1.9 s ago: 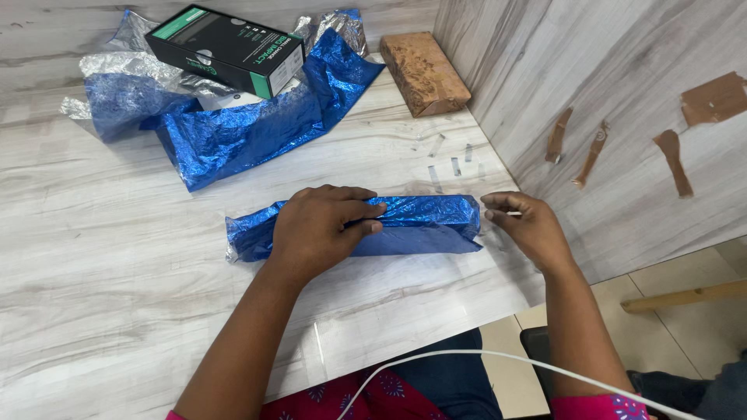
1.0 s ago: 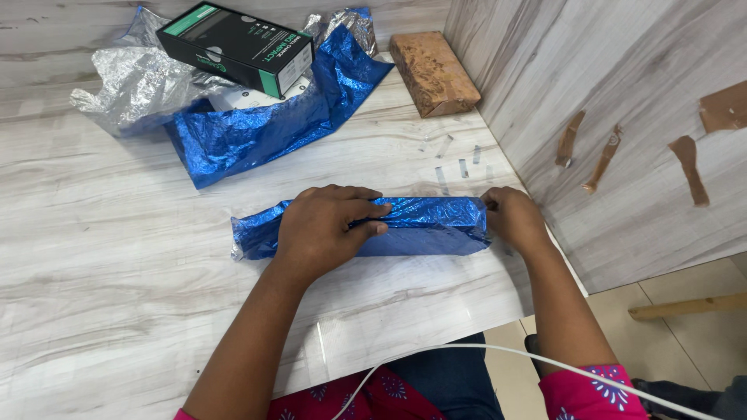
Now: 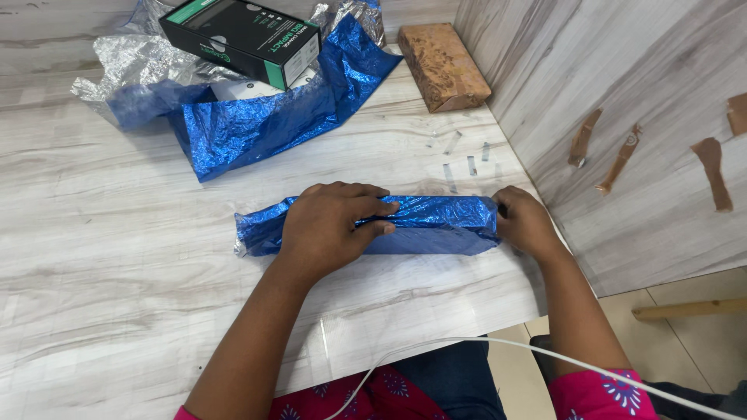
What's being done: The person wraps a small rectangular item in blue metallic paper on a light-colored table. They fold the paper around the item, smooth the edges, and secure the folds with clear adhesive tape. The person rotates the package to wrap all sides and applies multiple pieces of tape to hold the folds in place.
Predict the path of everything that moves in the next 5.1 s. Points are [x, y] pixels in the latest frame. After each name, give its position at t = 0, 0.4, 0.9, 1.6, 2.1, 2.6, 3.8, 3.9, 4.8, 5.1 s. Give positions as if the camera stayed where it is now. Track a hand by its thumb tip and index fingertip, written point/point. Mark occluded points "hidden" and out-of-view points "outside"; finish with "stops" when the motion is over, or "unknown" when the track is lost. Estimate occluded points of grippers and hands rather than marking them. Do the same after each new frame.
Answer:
piece of clear adhesive tape: hidden [508, 217] [428, 239] [400, 217] [396, 210] [397, 216] hidden hidden hidden hidden
left hand: [393, 228]/[391, 210] [392, 228]/[390, 210] [389, 232]/[389, 212] [389, 231]/[385, 214] [389, 233]/[386, 212] [391, 234]/[385, 204] [385, 239]/[375, 196] stops
right hand: [489, 217]/[494, 212] [507, 214]/[512, 206] [430, 254]/[420, 211] [399, 234]/[386, 193] [394, 226]/[383, 189] [397, 231]/[383, 183] [395, 224]/[400, 194] [389, 221]/[398, 205] [394, 243]/[396, 211] [401, 248]/[400, 186]

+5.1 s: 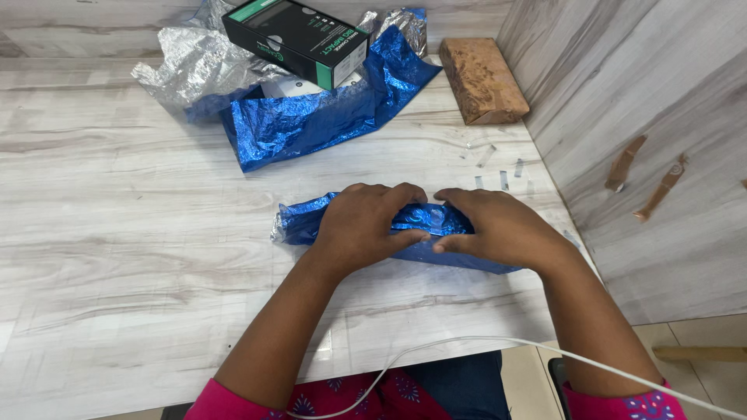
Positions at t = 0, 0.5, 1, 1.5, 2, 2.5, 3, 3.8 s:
box wrapped in blue metallic paper: [402, 231] [405, 234] [435, 180] [440, 125] [429, 114] [424, 94] [423, 143] [409, 161]
left hand: [427, 241]/[418, 201] [427, 268]/[452, 213] [430, 204]/[416, 126] [423, 149]/[399, 84] [407, 113]/[386, 43] [389, 91]/[372, 7] [394, 147]/[389, 98] [397, 152]/[386, 131]
right hand: [436, 255]/[438, 195] [524, 275]/[547, 209] [498, 242]/[512, 189] [486, 153]/[496, 112] [463, 137]/[477, 72] [454, 121]/[518, 1] [461, 168]/[465, 99] [469, 161]/[469, 129]

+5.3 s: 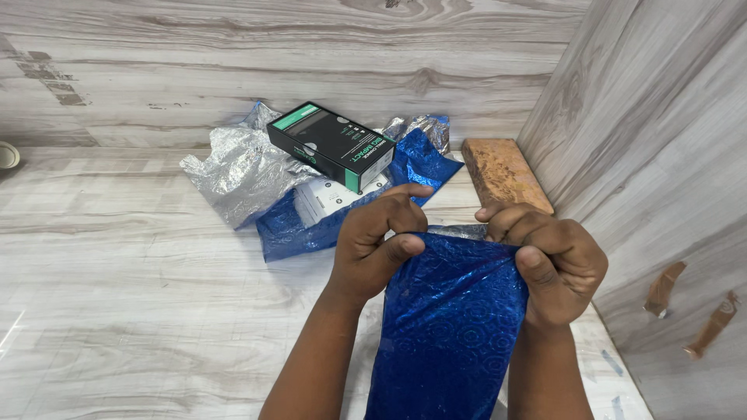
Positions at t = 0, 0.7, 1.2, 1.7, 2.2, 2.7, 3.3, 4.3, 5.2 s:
box wrapped in blue metallic paper: [449, 321] [450, 322] [450, 316] [453, 237] [368, 206] [368, 169] [477, 220] [448, 238] [440, 233]
left hand: [422, 246]/[407, 246] [427, 239]/[411, 248] [437, 224]/[424, 232] [449, 210]/[421, 160] [303, 171]/[329, 161] [292, 162]/[285, 136] [444, 258]/[438, 165] [455, 247]/[447, 176] [461, 257]/[457, 187]
right hand: [527, 252]/[518, 262] [527, 248]/[522, 261] [529, 234]/[524, 253] [573, 185]/[590, 160] [522, 224]/[481, 174] [513, 228]/[555, 153] [507, 272]/[528, 224] [509, 251]/[491, 221] [451, 253]/[494, 224]

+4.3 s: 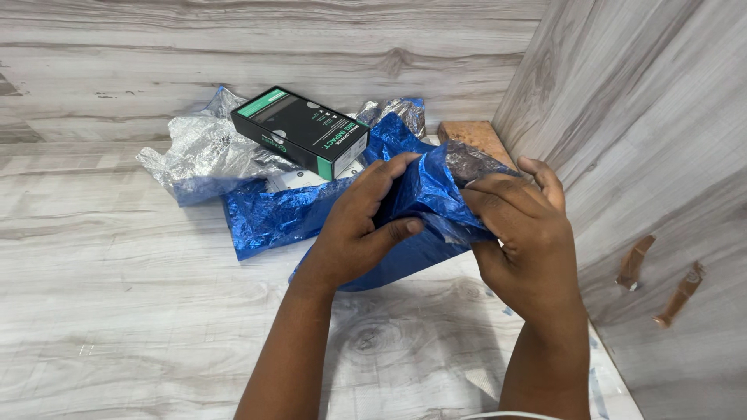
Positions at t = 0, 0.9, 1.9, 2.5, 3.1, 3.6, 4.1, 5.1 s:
box wrapped in blue metallic paper: [420, 219] [412, 215] [419, 241] [417, 251] [417, 257] [403, 261] [400, 264] [416, 236]
left hand: [428, 229]/[418, 156] [434, 238]/[428, 167] [462, 252]/[448, 163] [461, 253]/[448, 164] [457, 252]/[448, 163] [396, 247]/[406, 167] [389, 252]/[408, 175] [431, 256]/[430, 173]
right hand: [482, 230]/[463, 200] [424, 234]/[465, 203] [466, 187]/[482, 192] [463, 186]/[485, 194] [463, 209]/[482, 206] [487, 298]/[482, 269] [484, 295]/[487, 287] [450, 210]/[469, 210]

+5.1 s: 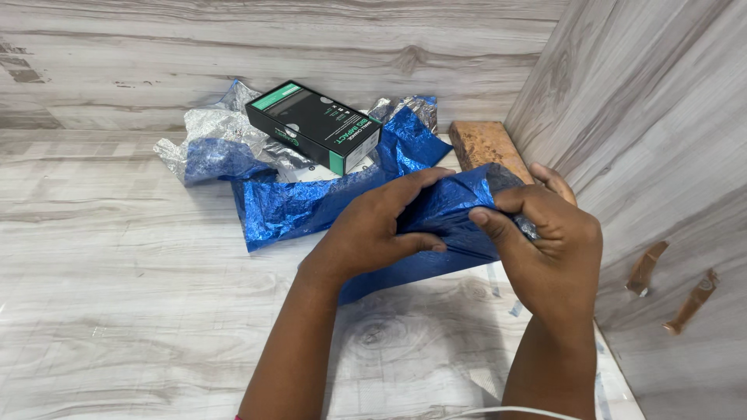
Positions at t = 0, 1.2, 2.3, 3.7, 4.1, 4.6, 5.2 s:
box wrapped in blue metallic paper: [432, 233] [355, 181] [354, 176] [466, 223] [486, 185] [476, 197] [467, 205]
left hand: [447, 253]/[449, 170] [259, 152]/[289, 136] [263, 141]/[267, 138] [341, 140]/[354, 131] [440, 235]/[419, 137] [428, 238]/[434, 167] [419, 231]/[417, 164]
right hand: [469, 207]/[488, 208] [501, 214]/[491, 167] [481, 216]/[483, 195] [478, 255]/[501, 208] [509, 229]/[530, 175] [527, 263]/[538, 228] [534, 261]/[550, 241]

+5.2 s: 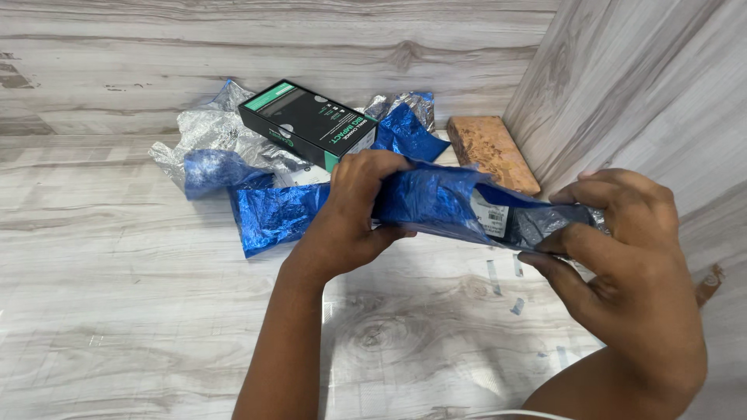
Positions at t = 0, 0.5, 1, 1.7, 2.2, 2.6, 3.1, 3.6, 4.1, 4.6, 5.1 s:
box wrapped in blue metallic paper: [461, 208] [460, 197] [454, 186] [450, 160] [477, 161] [427, 187] [418, 185] [432, 176] [437, 179] [430, 206] [419, 227]
left hand: [414, 235]/[409, 167] [415, 232]/[379, 126] [413, 233]/[397, 153] [429, 203]/[381, 127] [460, 240]/[431, 133] [395, 161]/[387, 127] [371, 167]/[374, 128] [381, 188]/[373, 122] [392, 194]/[366, 137] [396, 199]/[393, 161] [388, 216]/[405, 183]
right hand: [530, 262]/[545, 243] [548, 273]/[571, 247] [645, 208]/[652, 198] [480, 197]/[521, 135] [453, 180]/[510, 173] [422, 205]/[419, 187] [467, 180]/[490, 156] [502, 183]/[516, 170] [502, 187]/[514, 170] [495, 189]/[494, 173] [487, 214]/[483, 195]

